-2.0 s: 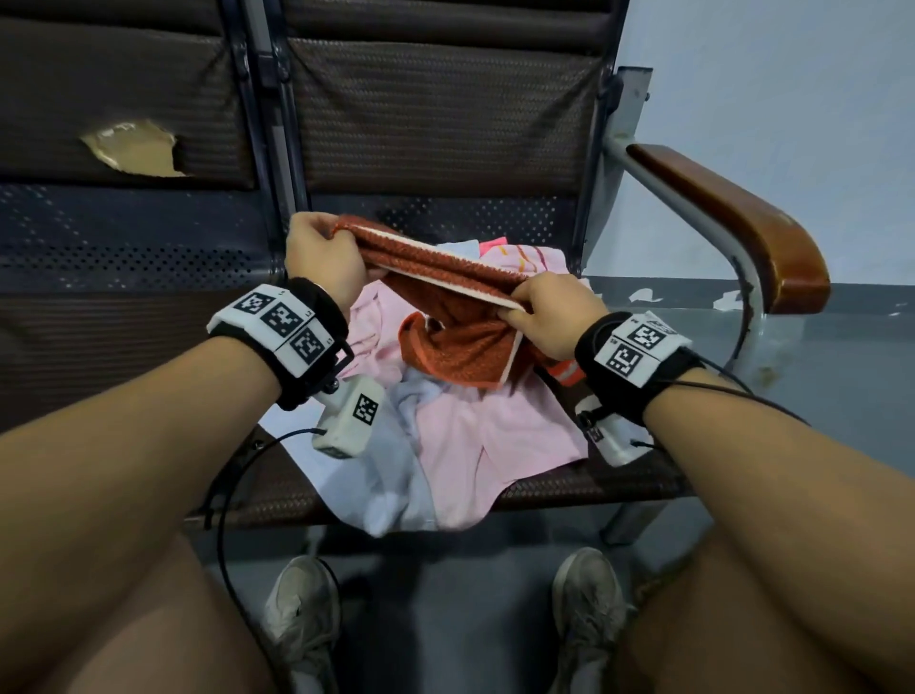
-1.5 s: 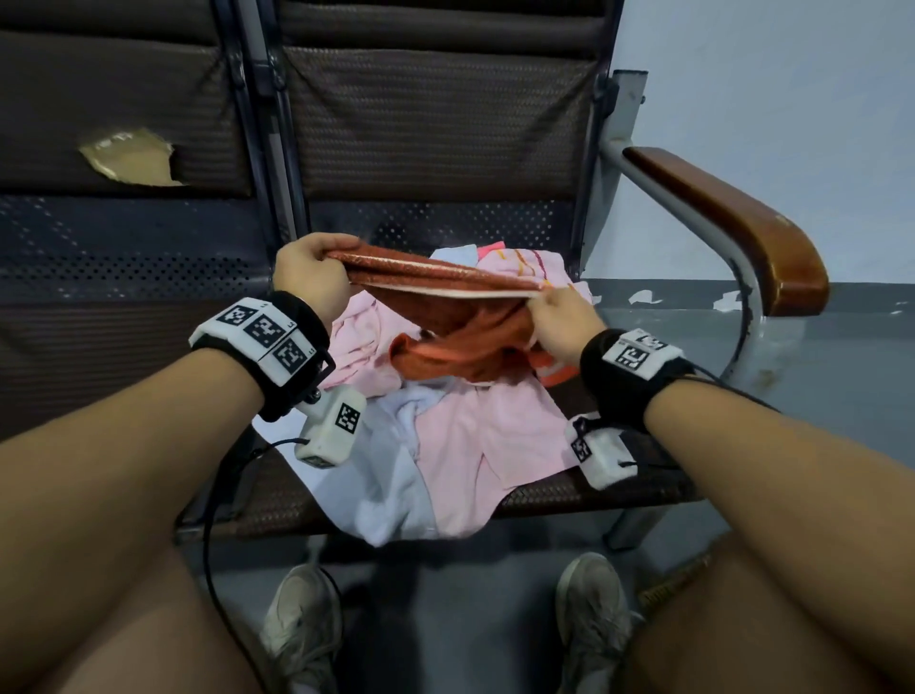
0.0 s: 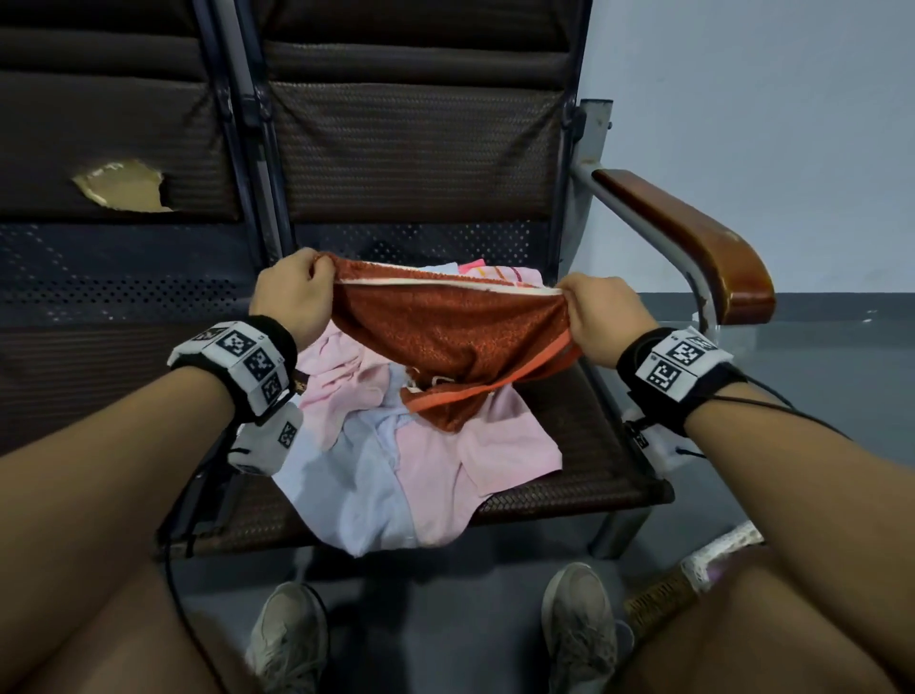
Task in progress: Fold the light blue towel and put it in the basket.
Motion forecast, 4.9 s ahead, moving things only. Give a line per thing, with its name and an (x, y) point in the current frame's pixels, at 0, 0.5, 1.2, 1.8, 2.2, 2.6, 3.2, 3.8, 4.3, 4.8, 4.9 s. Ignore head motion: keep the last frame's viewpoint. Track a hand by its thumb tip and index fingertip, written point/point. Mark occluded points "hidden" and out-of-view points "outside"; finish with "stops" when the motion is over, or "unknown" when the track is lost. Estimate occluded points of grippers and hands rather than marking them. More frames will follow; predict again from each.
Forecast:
rust-orange towel: (450, 332) (451, 278) (477, 301) (478, 318) (469, 318) (469, 256) (458, 403) (449, 389) (458, 408) (464, 396) (465, 392)
left hand: (321, 260)/(331, 286) (345, 138)/(331, 129) (389, 102)/(399, 128) (445, 232)/(457, 188) (446, 170)/(430, 169) (427, 253)/(418, 221) (415, 364)/(418, 363) (422, 445)/(437, 384) (416, 377)/(400, 374) (437, 366)/(414, 387) (441, 355)/(422, 356)
right hand: (565, 293)/(555, 293) (628, 177)/(604, 184) (549, 165)/(554, 192) (518, 197)/(477, 189) (540, 188)/(549, 185) (532, 221)/(521, 224) (503, 367)/(505, 371) (466, 426)/(461, 400) (490, 391)/(496, 399) (493, 392)/(505, 405) (495, 399)/(508, 408)

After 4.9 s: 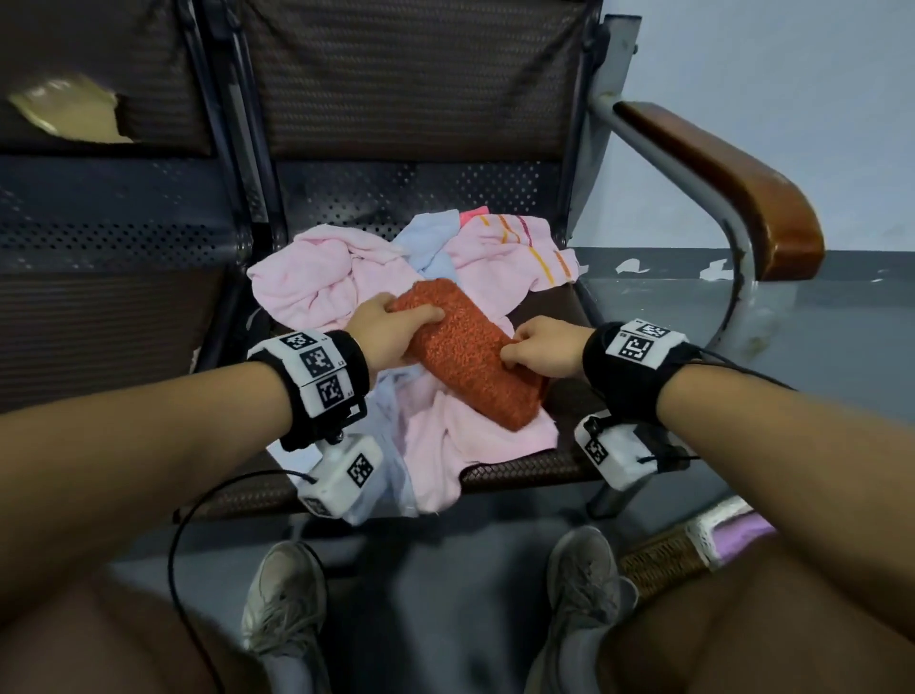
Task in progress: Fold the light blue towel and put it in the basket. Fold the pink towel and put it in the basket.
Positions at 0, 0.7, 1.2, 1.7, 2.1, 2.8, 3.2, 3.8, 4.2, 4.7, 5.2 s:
rust-orange towel: (470, 352) (749, 417) (886, 644) (836, 639) (911, 661) hidden hidden hidden hidden hidden hidden
light blue towel: (380, 436) (380, 436) (380, 436) (380, 436) (380, 436) (380, 436) (362, 377) (389, 316) (438, 338) (482, 334) (484, 339)
left hand: (444, 311)/(421, 312) (696, 450)/(686, 412) (854, 636)/(807, 605) (803, 627)/(765, 592) (840, 508)/(835, 504) (396, 423)/(376, 371) (387, 333)/(386, 349) (397, 256)/(398, 267) (422, 275)/(388, 243) (443, 257)/(440, 289) (459, 296)/(439, 275)
right hand: (501, 360)/(515, 369) (729, 358)/(696, 347) (914, 613)/(886, 606) (852, 606)/(847, 614) (859, 480)/(854, 498) (419, 387)/(420, 372) (414, 372)/(412, 321) (432, 266)/(462, 240) (493, 282)/(489, 278) (497, 329)/(534, 260) (538, 266)/(539, 294)

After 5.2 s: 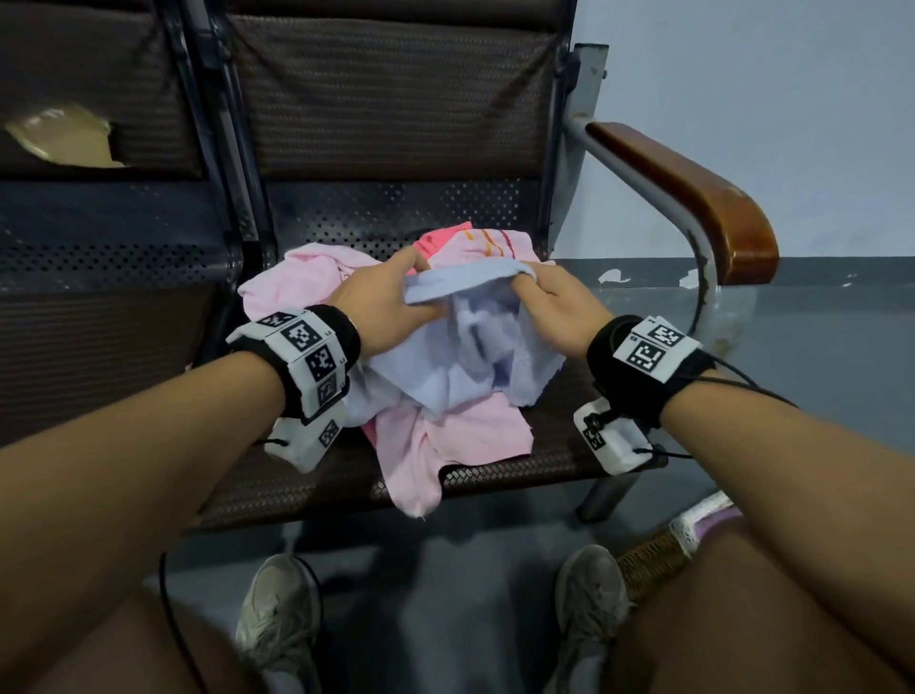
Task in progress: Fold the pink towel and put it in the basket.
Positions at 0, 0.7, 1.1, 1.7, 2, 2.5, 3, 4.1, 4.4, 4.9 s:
light blue towel: (460, 341) (450, 342) (434, 332) (433, 317) (434, 332) (438, 350) (437, 351) (440, 246) (470, 218) (460, 264)
left hand: (443, 306)/(424, 287) (429, 272)/(422, 261) (356, 209)/(365, 223) (399, 230)/(418, 225) (376, 217)/(382, 227) (367, 277)/(366, 288) (350, 283)/(341, 286) (349, 145)/(332, 127) (314, 19)/(298, 62) (435, 42)/(424, 98)
right hand: (517, 276)/(518, 302) (523, 248)/(521, 234) (538, 320)/(495, 324) (425, 334)/(439, 336) (474, 297)/(483, 326) (482, 299)/(512, 318) (513, 305)/(537, 332) (621, 198)/(617, 216) (629, 68)/(648, 102) (541, 79)/(539, 120)

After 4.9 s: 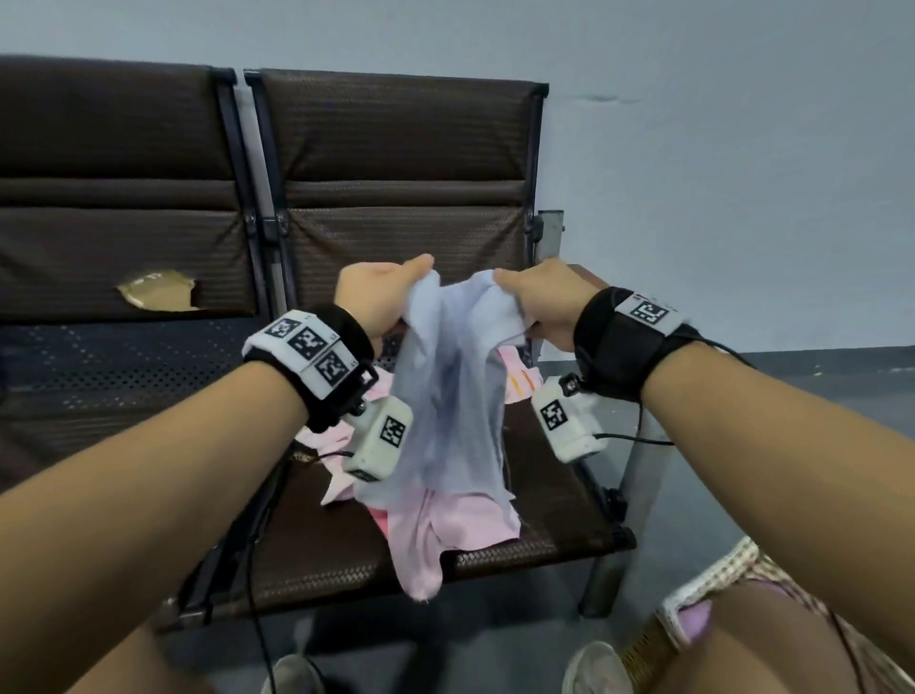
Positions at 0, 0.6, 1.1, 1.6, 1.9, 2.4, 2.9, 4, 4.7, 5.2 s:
light blue towel: (452, 384) (455, 417) (482, 350) (470, 442) (469, 484) (464, 463) (460, 457) (475, 442) (642, 530) (784, 635)
left hand: (429, 259)/(423, 288) (436, 336)/(440, 310) (447, 252)/(446, 250) (429, 441)/(420, 437) (430, 472)/(439, 468) (436, 427)/(434, 410) (417, 481)/(426, 474) (463, 433)/(447, 422) (627, 552)/(606, 526) (747, 630)/(725, 610)
right hand: (495, 275)/(496, 297) (482, 337)/(446, 323) (522, 274)/(523, 274) (519, 440)/(517, 448) (508, 474)/(502, 479) (495, 433)/(498, 412) (504, 484)/(494, 478) (483, 436)/(487, 400) (672, 500)/(655, 484) (810, 624)/(807, 618)

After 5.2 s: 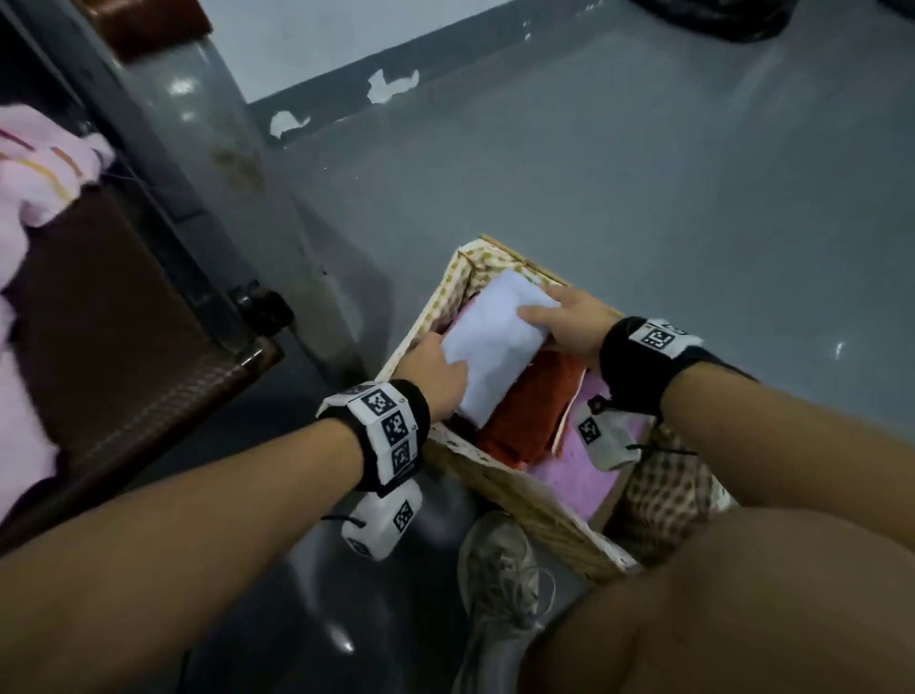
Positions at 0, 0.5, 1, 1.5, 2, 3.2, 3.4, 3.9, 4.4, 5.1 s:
light blue towel: (495, 343) (485, 348) (467, 346) stops
light pink towel with stripes: (21, 243) (21, 243) (21, 243) (21, 243) (12, 324) outside outside outside outside outside
left hand: (465, 357)/(448, 345) (462, 363)/(445, 343) (121, 306)/(138, 298) outside outside outside outside outside outside outside
right hand: (521, 314)/(520, 308) (500, 308)/(515, 309) (196, 249)/(218, 257) outside outside outside outside outside outside outside

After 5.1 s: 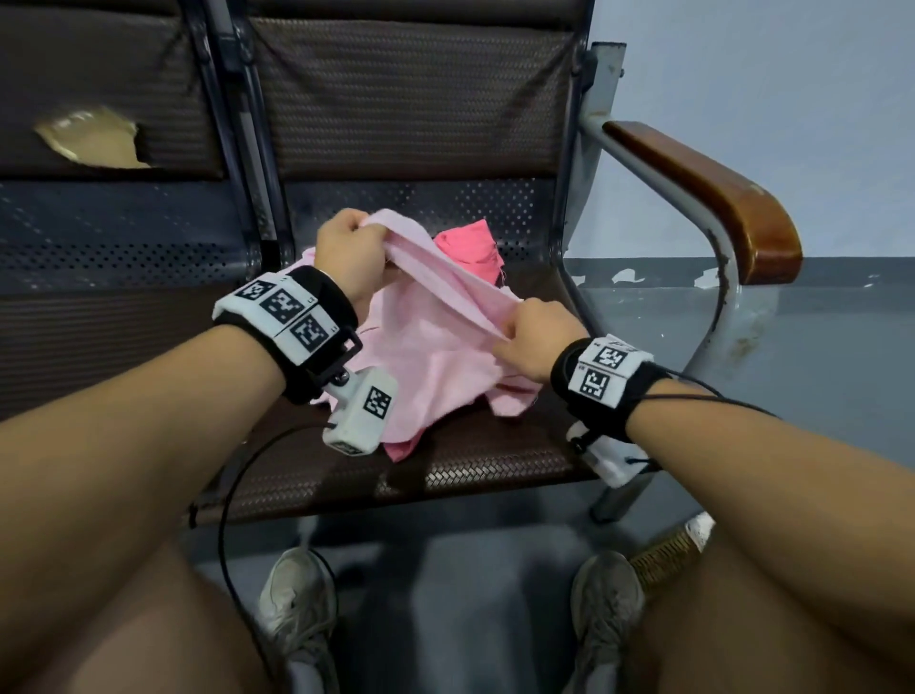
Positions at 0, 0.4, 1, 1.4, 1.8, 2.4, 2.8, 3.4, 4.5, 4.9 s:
light pink towel with stripes: (436, 326) (458, 325) (446, 335) (447, 343) (459, 333) (487, 246) (503, 261) (524, 287) (498, 394) (491, 370)
left hand: (381, 236)/(385, 231) (350, 267)/(378, 255) (347, 272)/(353, 279) (321, 267)/(344, 276) (358, 245)/(364, 264) (358, 85)/(354, 115) (439, 55)/(440, 109) (494, 197)/(520, 190) (429, 414)/(446, 404) (439, 332)/(445, 329)
right hand: (494, 343)/(512, 348) (549, 278)/(534, 294) (569, 316)/(546, 325) (540, 325)/(551, 343) (595, 322)/(573, 330) (624, 103)/(622, 159) (582, 127)/(586, 154) (573, 201)/(559, 185) (557, 397)/(545, 409) (549, 337)/(544, 341)

